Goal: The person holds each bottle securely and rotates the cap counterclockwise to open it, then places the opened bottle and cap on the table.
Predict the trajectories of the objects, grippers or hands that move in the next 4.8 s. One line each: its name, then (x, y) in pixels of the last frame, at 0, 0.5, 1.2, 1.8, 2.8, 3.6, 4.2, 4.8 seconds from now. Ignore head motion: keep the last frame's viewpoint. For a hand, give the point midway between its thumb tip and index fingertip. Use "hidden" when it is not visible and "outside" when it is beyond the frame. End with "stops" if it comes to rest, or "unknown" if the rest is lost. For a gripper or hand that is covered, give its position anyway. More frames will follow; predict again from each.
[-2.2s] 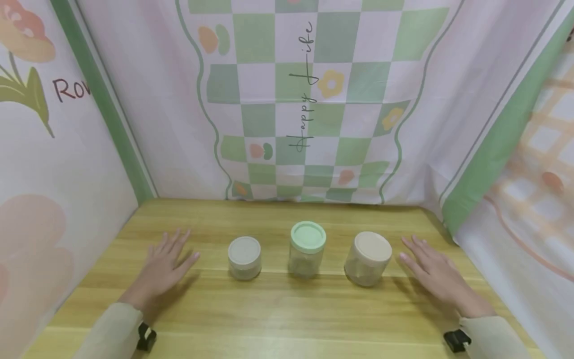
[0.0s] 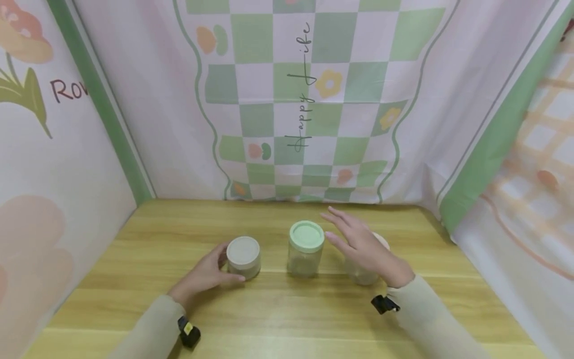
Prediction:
right hand: (336, 224) (306, 223) (262, 238) (247, 249) (246, 251) (246, 250) (247, 252) (240, 252)

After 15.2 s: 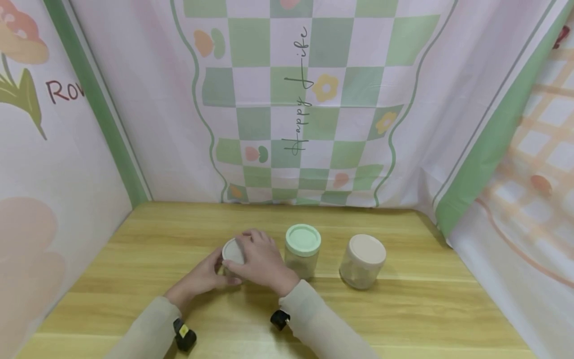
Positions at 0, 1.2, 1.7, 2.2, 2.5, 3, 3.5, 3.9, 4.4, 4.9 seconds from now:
grey jar lid: (238, 252) (239, 252) (238, 253) (238, 253) (238, 252) (238, 252) (237, 250) (234, 249) (231, 262) (237, 274)
right hand: (241, 249) (244, 250) (243, 250) (240, 251) (238, 248) (241, 247) (239, 247) (236, 246) (237, 257) (240, 270)

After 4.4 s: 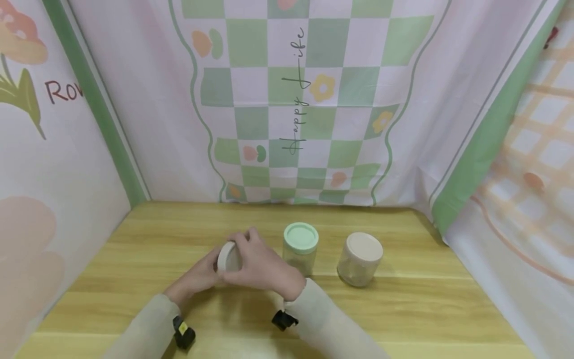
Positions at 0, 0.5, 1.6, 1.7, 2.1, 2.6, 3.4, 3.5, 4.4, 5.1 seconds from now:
grey jar lid: (230, 259) (235, 271) (230, 309) (230, 311) (232, 313) (231, 312) (231, 312) (231, 312) (231, 312) hidden
left hand: (246, 260) (246, 263) (247, 263) (247, 263) (248, 263) (247, 263) (249, 251) (252, 249) (303, 248) (311, 247)
right hand: (235, 255) (239, 268) (242, 306) (243, 309) (245, 315) (245, 312) (269, 272) (273, 266) (308, 239) (307, 235)

